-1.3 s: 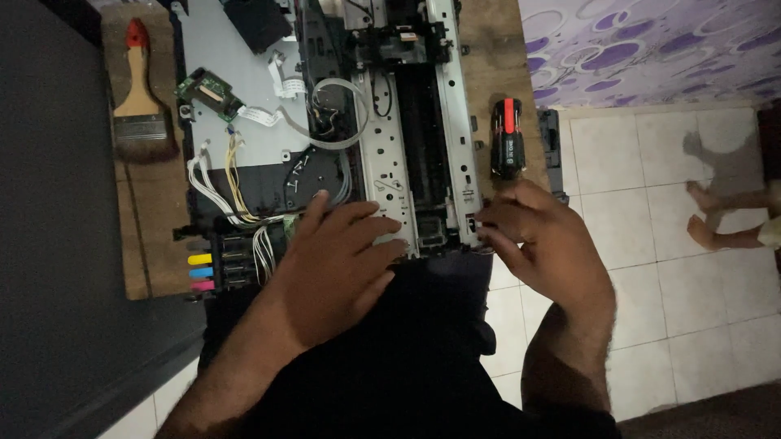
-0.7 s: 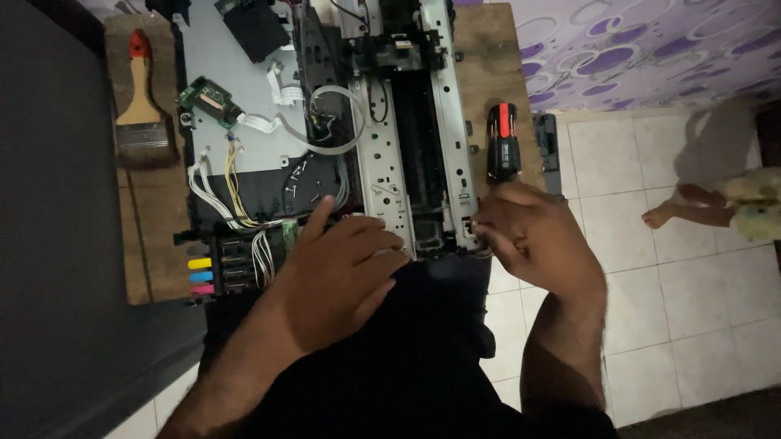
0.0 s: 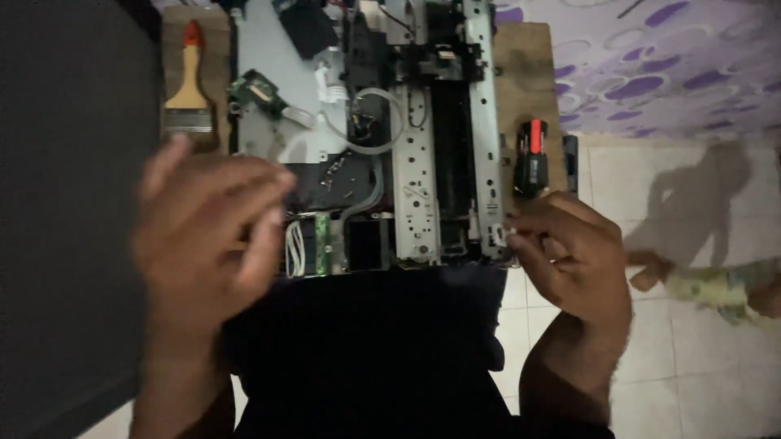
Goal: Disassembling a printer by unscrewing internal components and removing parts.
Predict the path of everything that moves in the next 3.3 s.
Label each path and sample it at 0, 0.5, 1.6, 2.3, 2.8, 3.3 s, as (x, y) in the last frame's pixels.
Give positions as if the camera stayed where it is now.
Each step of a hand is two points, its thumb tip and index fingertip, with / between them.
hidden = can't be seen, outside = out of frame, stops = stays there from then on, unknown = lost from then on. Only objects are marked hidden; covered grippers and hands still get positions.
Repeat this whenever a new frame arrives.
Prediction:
small white plastic clip: (499, 233) (359, 181) (361, 173) stops
left hand: (274, 201)/(282, 187) (227, 197)/(242, 189) (289, 203)/(300, 186) (358, 221)/(294, 125) (325, 209)/(224, 132) (262, 168)/(264, 139)
right hand: (506, 234)/(507, 228) (366, 182)/(366, 181) (551, 231)/(555, 230) (559, 196)/(560, 186) (523, 184)/(537, 149) (532, 183)/(541, 154)

